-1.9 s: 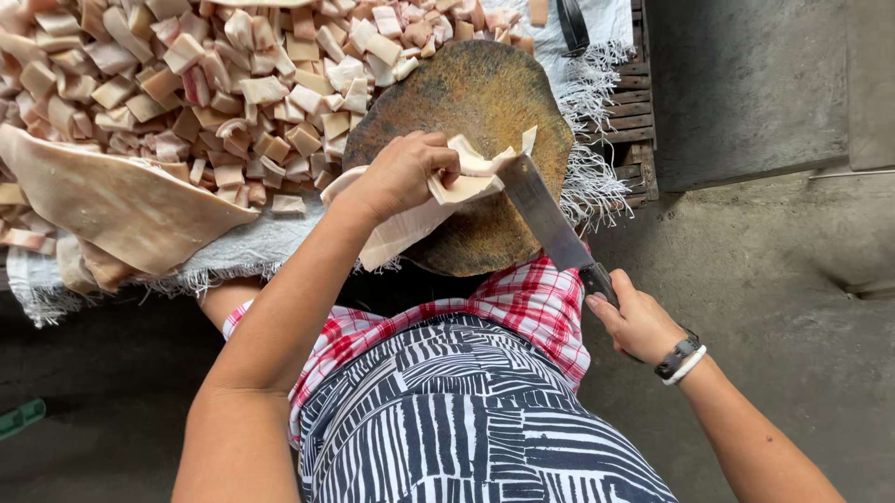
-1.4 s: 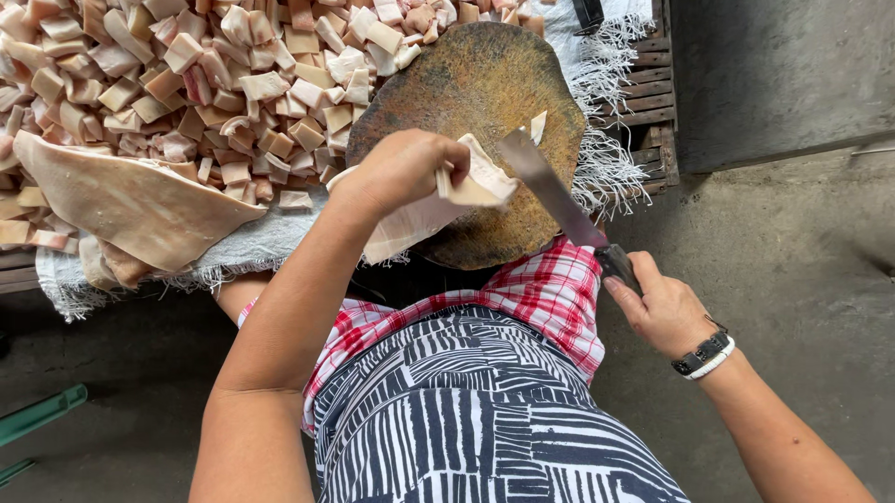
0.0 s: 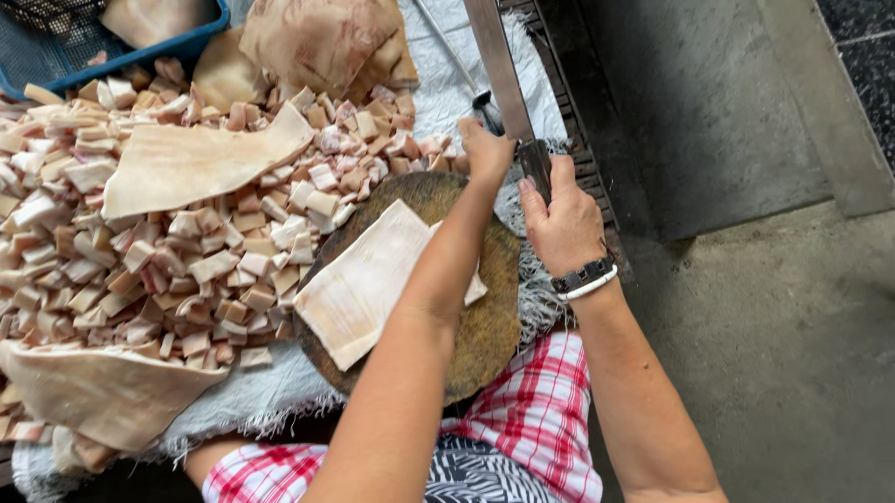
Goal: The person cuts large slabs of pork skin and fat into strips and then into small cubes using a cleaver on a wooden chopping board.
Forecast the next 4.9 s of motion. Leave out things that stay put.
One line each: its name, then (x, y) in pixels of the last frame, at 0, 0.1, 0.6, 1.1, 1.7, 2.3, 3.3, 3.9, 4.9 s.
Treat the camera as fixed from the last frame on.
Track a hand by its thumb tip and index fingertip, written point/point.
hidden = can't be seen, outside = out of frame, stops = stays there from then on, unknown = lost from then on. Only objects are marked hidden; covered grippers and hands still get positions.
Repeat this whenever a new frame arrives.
steel cleaver with black handle: (503, 77) (503, 66) (552, 75) (375, 288) (441, 228) (425, 259) (510, 286) (379, 390) (398, 398)
honing steel with black handle: (482, 103) (481, 102) (461, 96) (394, 334) (341, 411) (362, 379) (366, 367) (439, 291) (439, 302)
left hand: (511, 135)/(474, 123) (515, 140)/(476, 112) (479, 99)/(474, 105) (422, 338)/(411, 359) (383, 409)/(377, 422) (396, 391)/(388, 404) (377, 375)/(365, 361) (408, 386)/(402, 386) (416, 397)/(411, 385)
right hand: (524, 181)/(545, 160) (525, 180)/(546, 162) (556, 202)/(574, 194) (472, 283)/(474, 265) (470, 302)/(475, 300) (471, 319)/(469, 311) (543, 414)/(545, 399) (479, 359)/(476, 356) (469, 358)/(469, 360)

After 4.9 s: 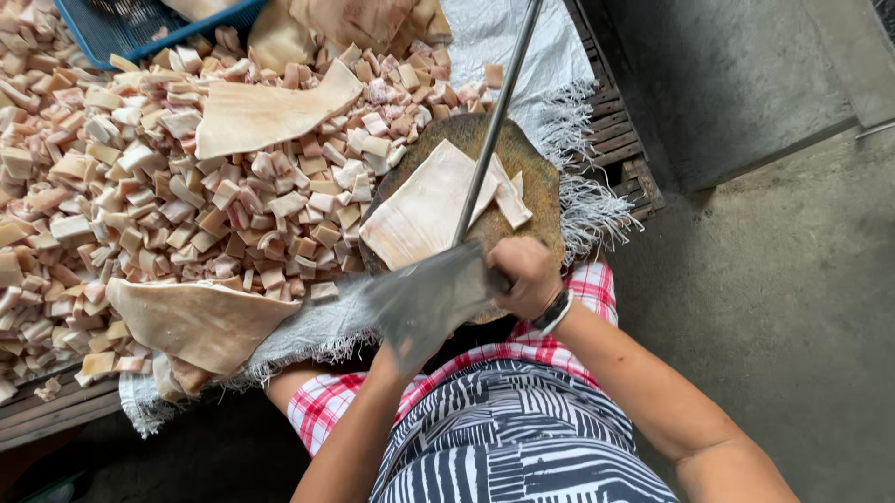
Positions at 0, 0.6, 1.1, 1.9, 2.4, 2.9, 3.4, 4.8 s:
steel cleaver with black handle: (434, 299) (498, 249) (433, 279) (461, 255) (493, 265) (432, 303) (693, 125) (501, 208)
honing steel with black handle: (468, 210) (430, 270) (487, 215) (485, 193) (435, 274) (482, 234) (491, 144) (510, 127)
rectangular pork skin slab: (425, 207) (425, 207) (425, 207) (425, 207) (425, 207) (425, 207) (425, 207) (396, 216)
left hand: (450, 296)/(444, 290) (438, 281)/(429, 274) (459, 277)/(455, 270) (449, 282)/(447, 284) (441, 283)/(431, 277) (463, 291)/(457, 277) (506, 165)/(494, 175) (427, 213)/(416, 204)
right hand: (497, 265)/(497, 264) (561, 338)/(558, 324) (522, 273)/(533, 272) (516, 250)/(516, 248) (565, 345)/(563, 331) (516, 296)/(532, 293) (645, 232)/(658, 223) (546, 281)/(540, 288)

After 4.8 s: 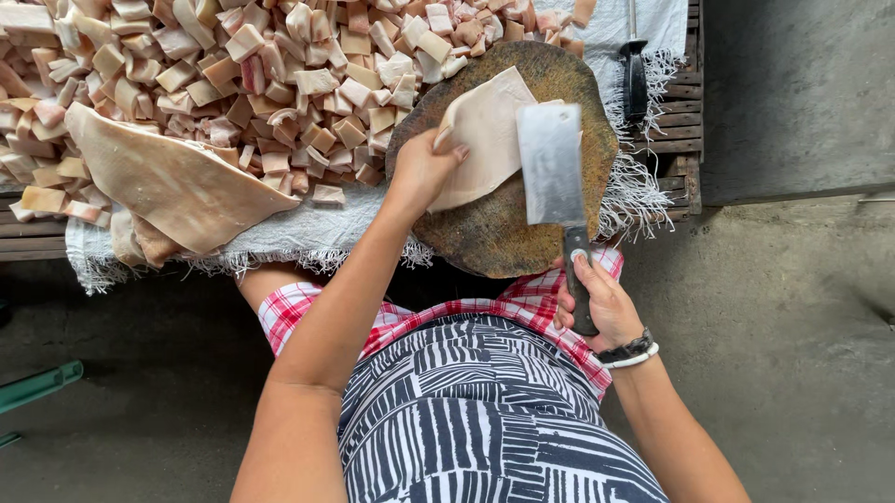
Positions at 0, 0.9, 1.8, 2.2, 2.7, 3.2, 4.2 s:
steel cleaver with black handle: (552, 170) (562, 169) (517, 192) (532, 173) (547, 217) (523, 168) (552, 224)
rectangular pork skin slab: (482, 140) (468, 205) (437, 210) (450, 198) (456, 187) (489, 191) (493, 213)
left hand: (470, 150)/(456, 137) (425, 204)/(427, 202) (425, 201)/(426, 195) (436, 203)/(441, 196) (426, 198)/(427, 189) (484, 235)/(497, 216) (469, 233)/(478, 218)
right hand: (577, 258)/(564, 264) (570, 283)/(576, 278) (542, 279)/(558, 268) (552, 266)/(559, 272) (586, 305)/(603, 303) (551, 252)/(568, 253) (575, 308)/(594, 310)

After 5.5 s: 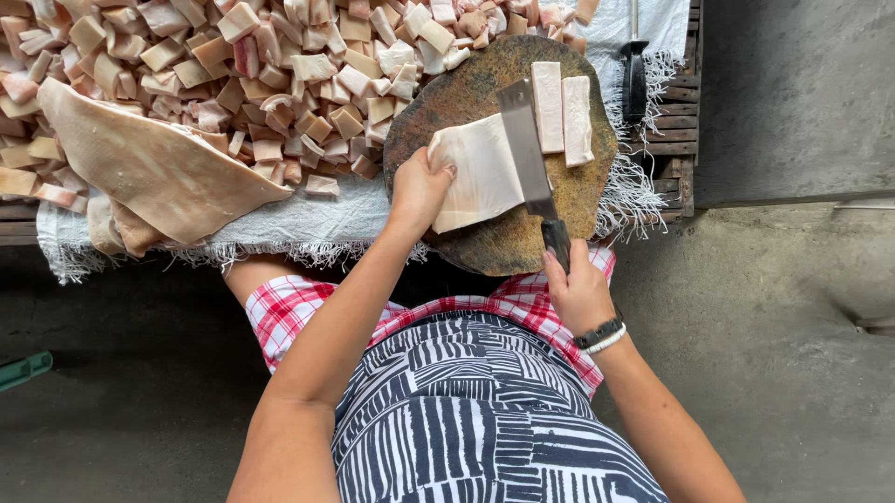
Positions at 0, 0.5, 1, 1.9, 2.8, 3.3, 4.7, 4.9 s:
steel cleaver with black handle: (527, 151) (600, 137) (524, 147) (551, 224) (563, 126) (834, 146) (546, 219) (540, 210)
rectangular pork skin slab: (475, 172) (493, 168) (502, 165) (501, 178) (509, 162) (506, 172) (490, 171) (500, 179)
left hand: (452, 167)/(443, 156) (460, 171)/(446, 161) (495, 190)/(494, 177) (472, 192)/(465, 179) (484, 167)/(479, 141) (467, 181)/(461, 167) (476, 165)/(469, 150) (503, 196)/(494, 179)
right hand: (546, 254)/(560, 249) (564, 232)/(589, 221) (546, 244)/(568, 244) (581, 321)/(596, 311) (581, 219)/(591, 224) (695, 256)/(733, 237) (587, 315)/(608, 309) (570, 297)/(592, 293)

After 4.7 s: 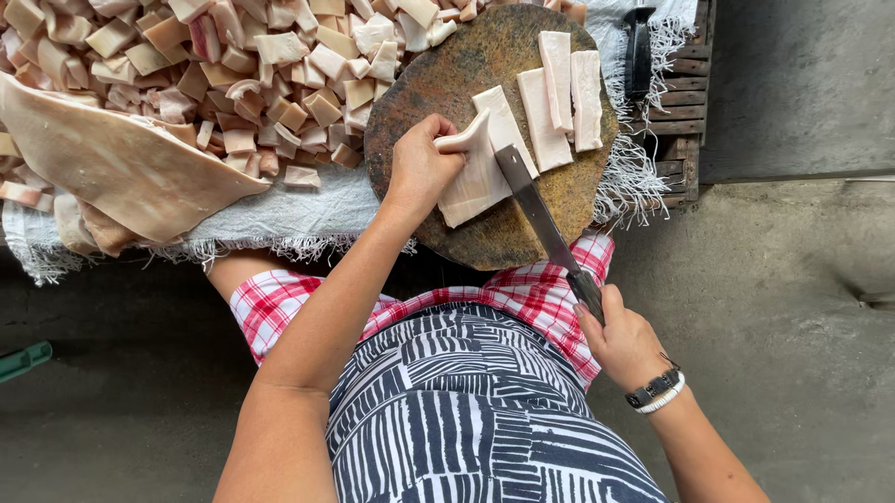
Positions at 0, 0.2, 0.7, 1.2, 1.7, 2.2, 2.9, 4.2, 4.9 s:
steel cleaver with black handle: (536, 212) (529, 202) (529, 122) (544, 92) (495, 159) (497, 153) (527, 211) (572, 134) (519, 197)
rectangular pork skin slab: (471, 170) (481, 181) (490, 170) (462, 175) (462, 175) (479, 193) (475, 188) (458, 167) (448, 171)
left hand: (461, 158)/(453, 142) (489, 191)/(479, 173) (490, 162)/(479, 140) (401, 121)/(395, 88) (439, 146)/(428, 113) (458, 168)/(471, 153) (462, 170)/(456, 156) (432, 182)/(431, 164) (426, 190)/(425, 173)
right hand: (577, 310)/(599, 303) (560, 292)/(583, 287) (557, 229)/(569, 227) (566, 236)/(579, 234) (540, 260)/(563, 257) (527, 251)/(549, 249) (571, 312)/(590, 306) (554, 262)/(570, 258) (547, 302)/(568, 298)

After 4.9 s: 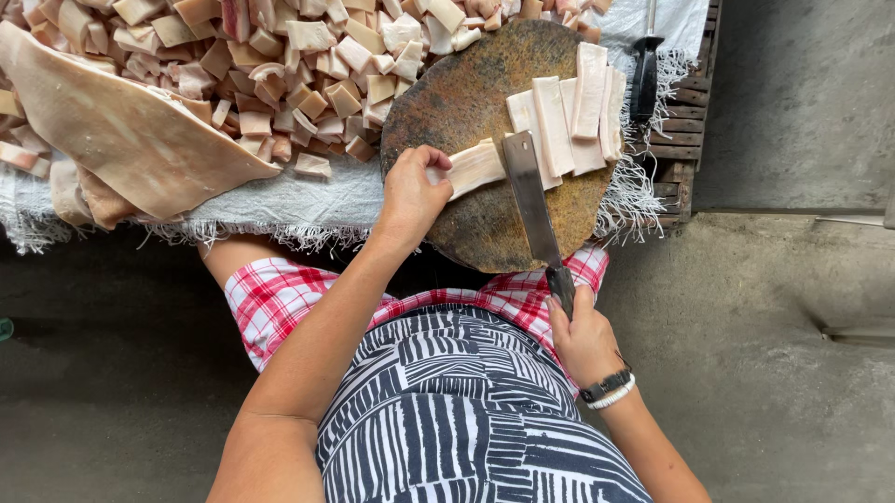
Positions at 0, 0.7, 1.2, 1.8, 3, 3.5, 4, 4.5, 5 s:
steel cleaver with black handle: (531, 201) (531, 192) (603, 119) (533, 161) (524, 164) (496, 183) (523, 159) (524, 139) (514, 148)
rectangular pork skin slab: (473, 168) (481, 170) (477, 166) (467, 167) (476, 157) (464, 166) (466, 168) (456, 149) (464, 139)
left hand: (443, 185)/(443, 169) (458, 181)/(459, 165) (465, 180)/(450, 155) (451, 176)/(443, 163) (454, 162)/(450, 152) (431, 159)/(426, 142) (468, 185)/(456, 163) (419, 132)/(407, 118) (456, 159)/(451, 134)
right hand: (552, 305)/(571, 303) (557, 294)/(570, 287) (582, 275)/(594, 273) (550, 274)/(560, 278) (548, 266)/(565, 266) (530, 266)/(553, 258) (541, 262)/(552, 267) (533, 263)/(551, 258) (536, 266)/(545, 270)

